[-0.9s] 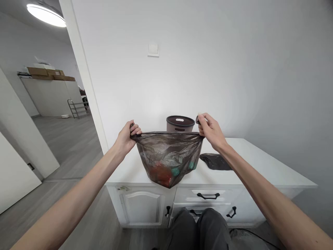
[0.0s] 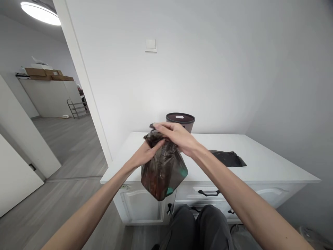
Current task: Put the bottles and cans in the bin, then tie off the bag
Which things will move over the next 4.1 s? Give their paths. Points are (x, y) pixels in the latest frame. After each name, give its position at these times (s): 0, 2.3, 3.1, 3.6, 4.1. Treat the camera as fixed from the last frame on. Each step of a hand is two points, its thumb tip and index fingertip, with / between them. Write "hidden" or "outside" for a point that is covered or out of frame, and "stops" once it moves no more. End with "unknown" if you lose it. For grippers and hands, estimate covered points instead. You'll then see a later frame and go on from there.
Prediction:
filled black trash bag: (163, 169) (162, 182) (166, 179) (169, 172) (170, 164)
left hand: (167, 141)/(167, 138) (173, 153)/(177, 144) (168, 157)/(167, 142) (172, 148)/(175, 157) unknown

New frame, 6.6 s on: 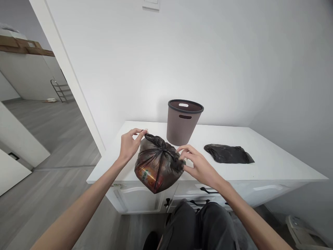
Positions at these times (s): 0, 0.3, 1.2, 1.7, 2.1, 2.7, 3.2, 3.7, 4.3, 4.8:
filled black trash bag: (159, 164) (158, 163) (227, 129) (222, 131) (218, 133) stops
left hand: (146, 131)/(147, 136) (142, 131)/(144, 134) (137, 144)/(136, 149) (139, 145)/(138, 152) (141, 144)/(138, 151) (139, 148)/(137, 155) (139, 151)/(138, 158) (143, 156)/(140, 163) (186, 111)/(186, 106) (187, 118)/(186, 118)
right hand: (183, 167)/(179, 166) (160, 150)/(159, 146) (237, 117)/(239, 119) unknown

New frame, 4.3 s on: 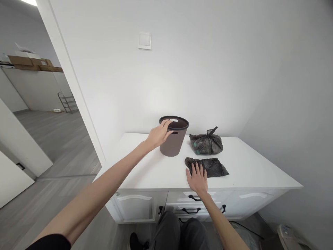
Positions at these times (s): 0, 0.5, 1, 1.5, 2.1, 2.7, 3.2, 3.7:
mauve plastic waste bin: (173, 138) (171, 143) (172, 148) stops
empty black bin liner: (207, 167) (207, 167) (202, 170) (178, 201) (160, 196) (156, 202) (153, 209) (154, 207)
left hand: (172, 131)/(172, 126) (173, 137)/(173, 136) (174, 150)/(175, 142) (173, 188)/(170, 194) (137, 160)/(136, 168) (151, 215)/(145, 210) (129, 182)/(126, 193) (155, 186)/(159, 175)
right hand: (188, 171)/(194, 164) (188, 171)/(193, 164) (194, 175)/(191, 172) (194, 186)/(184, 178) (188, 194)/(182, 189) (162, 179)/(165, 188) (155, 173)/(159, 166) (153, 160)/(155, 155)

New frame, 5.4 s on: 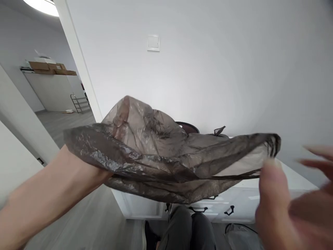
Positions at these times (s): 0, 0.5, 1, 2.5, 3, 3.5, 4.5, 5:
mauve plastic waste bin: (187, 129) (187, 129) (187, 129) (187, 129) (187, 129) (187, 129) (232, 153) (249, 157)
empty black bin liner: hidden (178, 138) (204, 126) (181, 145) (177, 146) (174, 148) (237, 152) (253, 155)

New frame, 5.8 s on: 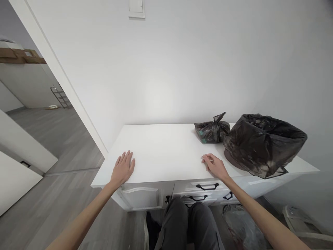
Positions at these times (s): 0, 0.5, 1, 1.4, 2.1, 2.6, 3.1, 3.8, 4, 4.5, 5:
filled black trash bag: (212, 132) (212, 132) (212, 132) (212, 132) (212, 132) (213, 127) (205, 131) (194, 160) (200, 160) (197, 147) (197, 143)
right hand: (204, 156)/(203, 159) (205, 153)/(204, 159) (207, 153)/(205, 159) (207, 153)/(205, 159) (206, 153)/(205, 158) (212, 133)/(216, 126) (200, 132)/(203, 125) (180, 157)/(180, 148) (184, 157)/(184, 151) (203, 157)/(204, 155) (188, 157)/(187, 155)

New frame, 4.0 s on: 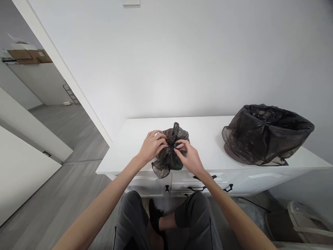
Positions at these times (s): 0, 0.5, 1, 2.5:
left hand: (168, 145)/(167, 145) (155, 135)/(155, 138) (171, 139)/(171, 139) (165, 161)/(167, 160)
right hand: (176, 149)/(176, 143) (195, 149)/(197, 147) (180, 149)/(181, 147) (201, 170)/(194, 158)

